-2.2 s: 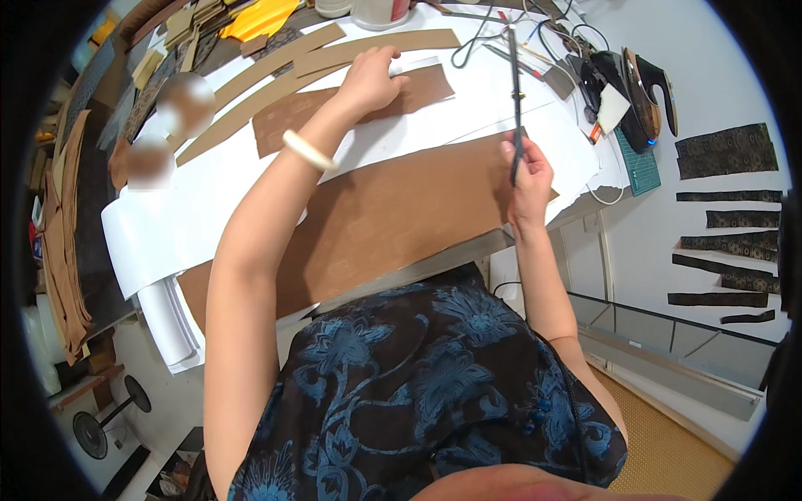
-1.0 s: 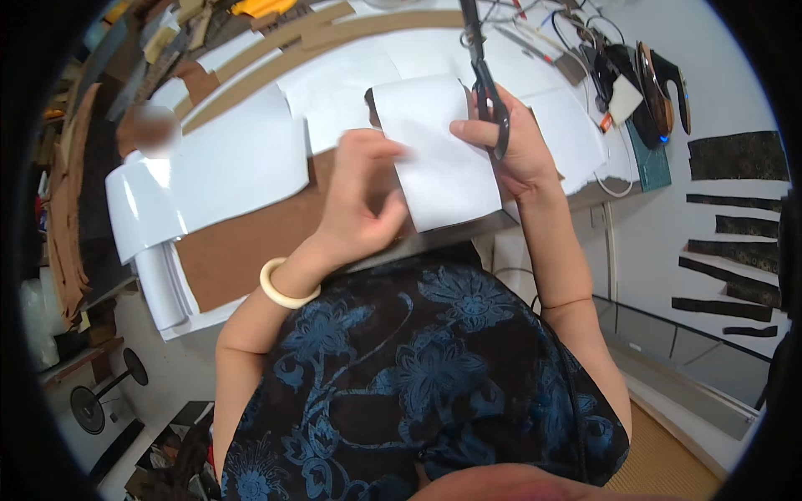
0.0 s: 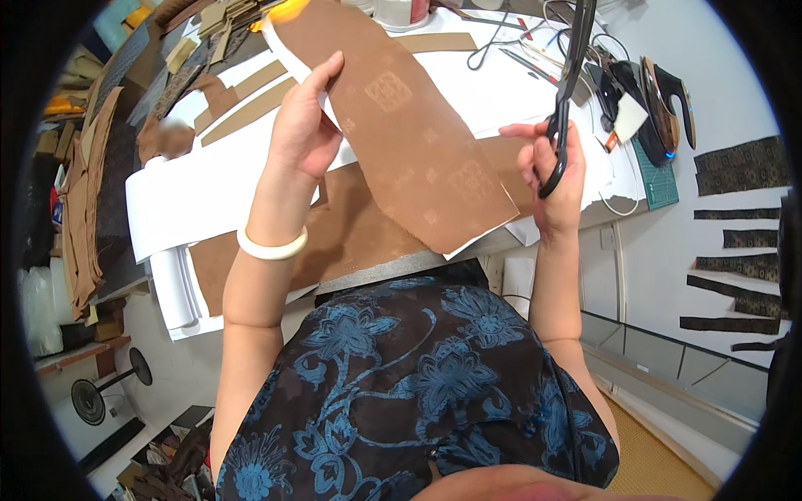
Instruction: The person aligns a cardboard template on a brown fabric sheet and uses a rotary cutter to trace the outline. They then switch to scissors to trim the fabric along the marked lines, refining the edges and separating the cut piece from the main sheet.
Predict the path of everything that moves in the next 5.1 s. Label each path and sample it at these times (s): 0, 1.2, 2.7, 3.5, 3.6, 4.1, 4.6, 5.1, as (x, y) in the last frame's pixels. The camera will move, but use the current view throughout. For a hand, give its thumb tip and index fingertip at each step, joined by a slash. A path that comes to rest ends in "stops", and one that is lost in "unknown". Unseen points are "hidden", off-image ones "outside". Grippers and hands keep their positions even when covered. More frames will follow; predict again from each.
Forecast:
black tailor's scissors: (564, 100) (474, 88) (474, 87) (446, 42) (470, 36) (558, 137) (582, 298) (557, 278)
brown fabric piece with white backing: (399, 123) (356, 77) (339, 78) (392, 108) (401, 99) (461, 142) (480, 164) (476, 166)
left hand: (335, 55)/(355, 57) (334, 79)/(341, 56) (303, 74)/(327, 61) (297, 98)/(298, 85) (320, 125)/(320, 112) (462, 201)/(470, 199) (515, 210)/(516, 213) (509, 205)/(512, 205)
right hand: (527, 131)/(534, 131) (435, 159)/(460, 140) (463, 143)/(468, 129) (480, 106)/(485, 78) (475, 64)/(478, 46) (549, 161)/(548, 154) (574, 347)/(585, 335) (566, 321)/(564, 314)

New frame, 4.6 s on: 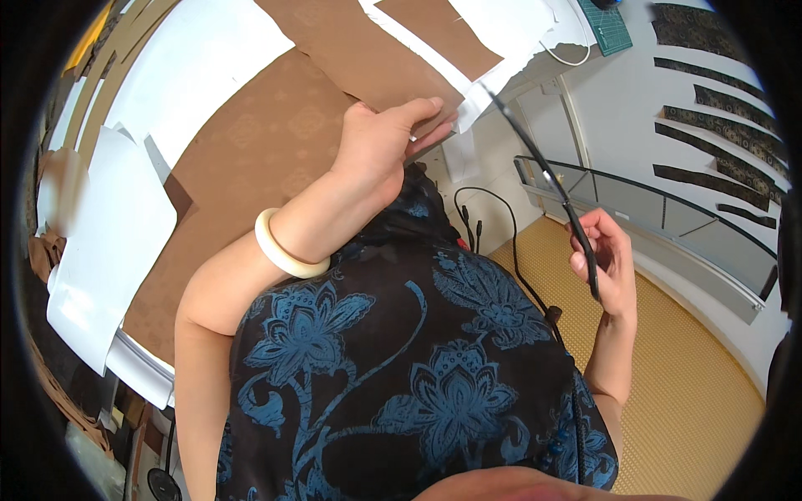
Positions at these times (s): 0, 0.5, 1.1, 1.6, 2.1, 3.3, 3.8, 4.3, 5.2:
black tailor's scissors: (558, 188) (519, 170) (514, 165) (514, 167) (511, 161) (513, 160) (495, 148) (438, 87) (373, 89)
brown fabric piece with white backing: (363, 50) (358, 55) (359, 56) (357, 56) (358, 56) (351, 38) (334, 14) outside (93, 46)
left hand: (434, 96)/(437, 96) (423, 92)/(428, 88) (419, 90)/(426, 88) (418, 87)/(425, 85) (419, 87)/(425, 84) (366, 54)/(317, 53) (385, 54)/outside unknown
right hand: (562, 255)/(571, 231) (546, 228)/(539, 213) (541, 225)/(533, 209) (534, 228)/(531, 208) (535, 217)/(524, 204) (532, 216)/(525, 202) (513, 220)/(506, 194) (465, 184)/(452, 141) (406, 185)/(387, 142)

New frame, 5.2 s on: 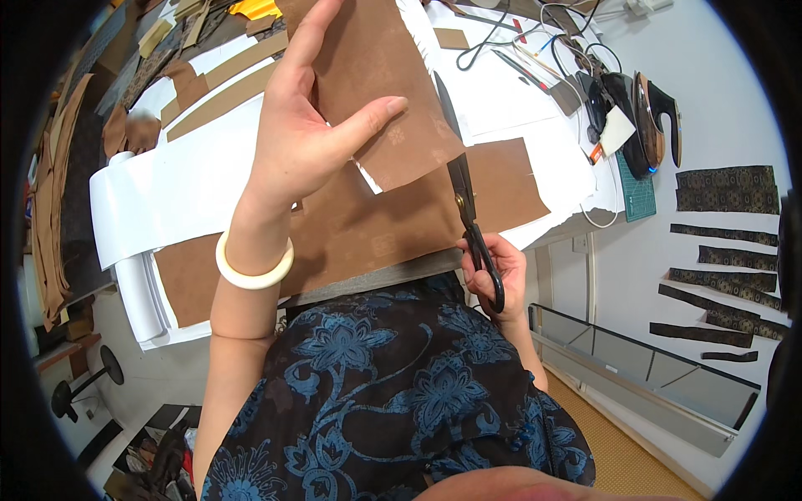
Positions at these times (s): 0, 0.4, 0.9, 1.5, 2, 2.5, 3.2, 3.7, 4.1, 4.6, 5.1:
black tailor's scissors: (465, 203) (465, 204) (470, 204) (469, 204) (474, 202) (473, 205) (490, 198) (485, 204) (493, 232) (501, 258) (490, 207)
brown fabric piece with white backing: (376, 69) (370, 68) (385, 71) (387, 69) (401, 75) (398, 74) (422, 66) (424, 72) (425, 78) (436, 83) (432, 69)
left hand: (404, 103)/outside (408, 103)/outside (420, 118)/outside (419, 124)/outside (431, 137)/(401, 4) (427, 139)/(401, 3) (413, 82)/outside (423, 101)/outside (425, 106)/outside (438, 123)/outside (423, 96)/outside
right hand: (462, 274)/(457, 242) (460, 274)/(457, 243) (466, 274)/(462, 241) (462, 274)/(459, 240) (469, 270)/(462, 236) (461, 266)/(460, 234) (481, 263)/(480, 232) stops

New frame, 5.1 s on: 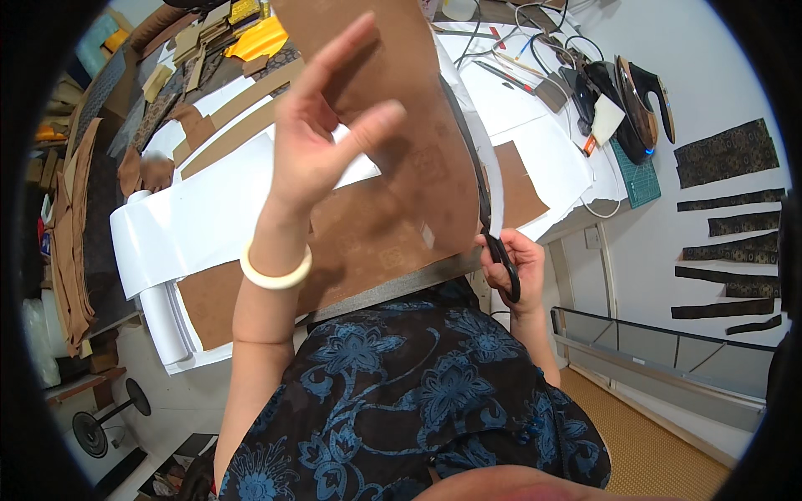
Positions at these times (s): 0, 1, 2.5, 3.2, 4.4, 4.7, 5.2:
black tailor's scissors: (485, 210) (503, 241) (530, 282) (582, 200) (518, 229) (508, 281) (499, 272)
brown fabric piece with white backing: (399, 90) (397, 94) (467, 108) (475, 97) (419, 185) (423, 168) (425, 173)
white trimmed strip: (489, 163) (499, 167) hidden hidden (475, 205) stops
left hand: (394, 115)/(361, 20) (414, 127)/(388, 28) (484, 171)/(480, 63) (461, 138)/(481, 63) (414, 204)/(438, 195) (408, 181)/(433, 169) (418, 187)/(433, 175)
right hand: (479, 267)/(477, 237) (482, 263)/(481, 233) (513, 269)/(498, 234) (556, 248)/(554, 230) (503, 279)/(511, 256) (533, 332)/(502, 308) (514, 327)/(496, 304)

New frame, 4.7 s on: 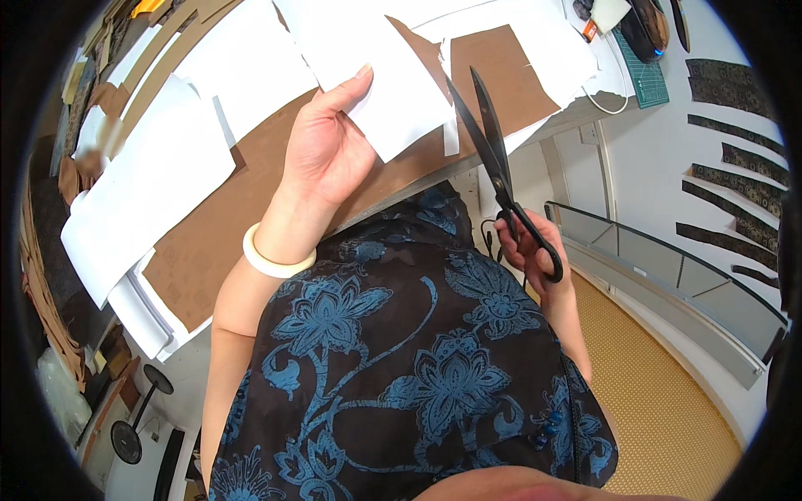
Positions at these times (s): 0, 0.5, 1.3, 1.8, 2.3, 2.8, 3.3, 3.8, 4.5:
black tailor's scissors: (501, 188) (489, 177) (486, 175) (485, 175) (484, 174) (478, 159) (475, 160) (480, 165) (466, 146)
left hand: (347, 74)/(381, 53) (365, 78)/(385, 61) (366, 77)/(379, 58) (364, 77)/(377, 57) (368, 78)/(381, 61) (384, 87)/(396, 72) (381, 85)/(395, 71) (381, 76)/(359, 30) (405, 99)/(356, 16)
right hand: (537, 256)/(496, 220) (513, 250)/(487, 216) (502, 244)/(488, 216) (497, 244)/(489, 218) (495, 245)/(489, 218) (487, 230)/(482, 208) (483, 229)/(480, 209) (491, 232)/(487, 209) (472, 219)/(465, 189)

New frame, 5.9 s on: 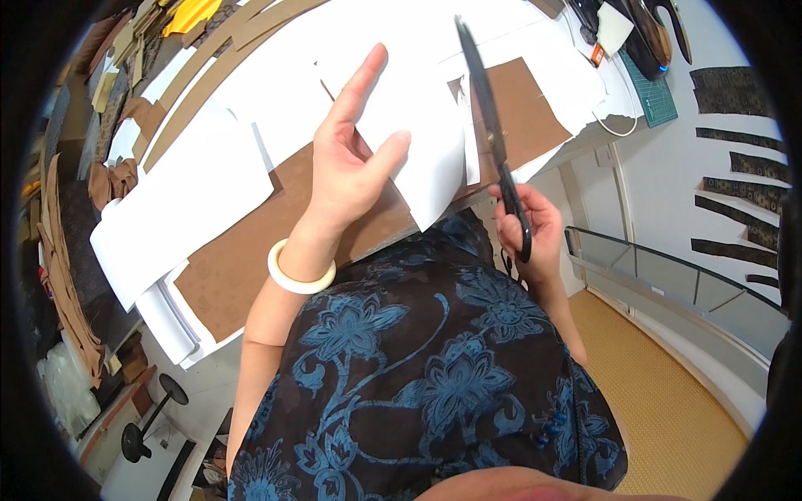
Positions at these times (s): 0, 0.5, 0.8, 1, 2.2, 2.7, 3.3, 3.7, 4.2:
black tailor's scissors: (496, 144) (534, 87) (501, 61) (519, 70) (604, 91) (555, 27) (479, 44) (512, 86) (494, 99)
brown fabric piece with white backing: (401, 90) (298, 116) (268, 84) (309, 113) (307, 124) (305, 2) outside (344, 107) (345, 109)
left hand: (401, 139)/(384, 53) (257, 103)/(252, 56) (220, 72)/(246, 84) (274, 77)/(260, 73) (311, 112)/(312, 94) outside outside (337, 130)/(365, 110) (339, 144)/(353, 131)
right hand: (491, 216)/(488, 188) (504, 150)/(516, 133) (481, 120)/(505, 110) (484, 124)/(517, 121) (563, 134)/(582, 135) (515, 95)/(530, 75) (462, 104)/(472, 97) (500, 139)/(504, 135) (487, 152)/(493, 145)

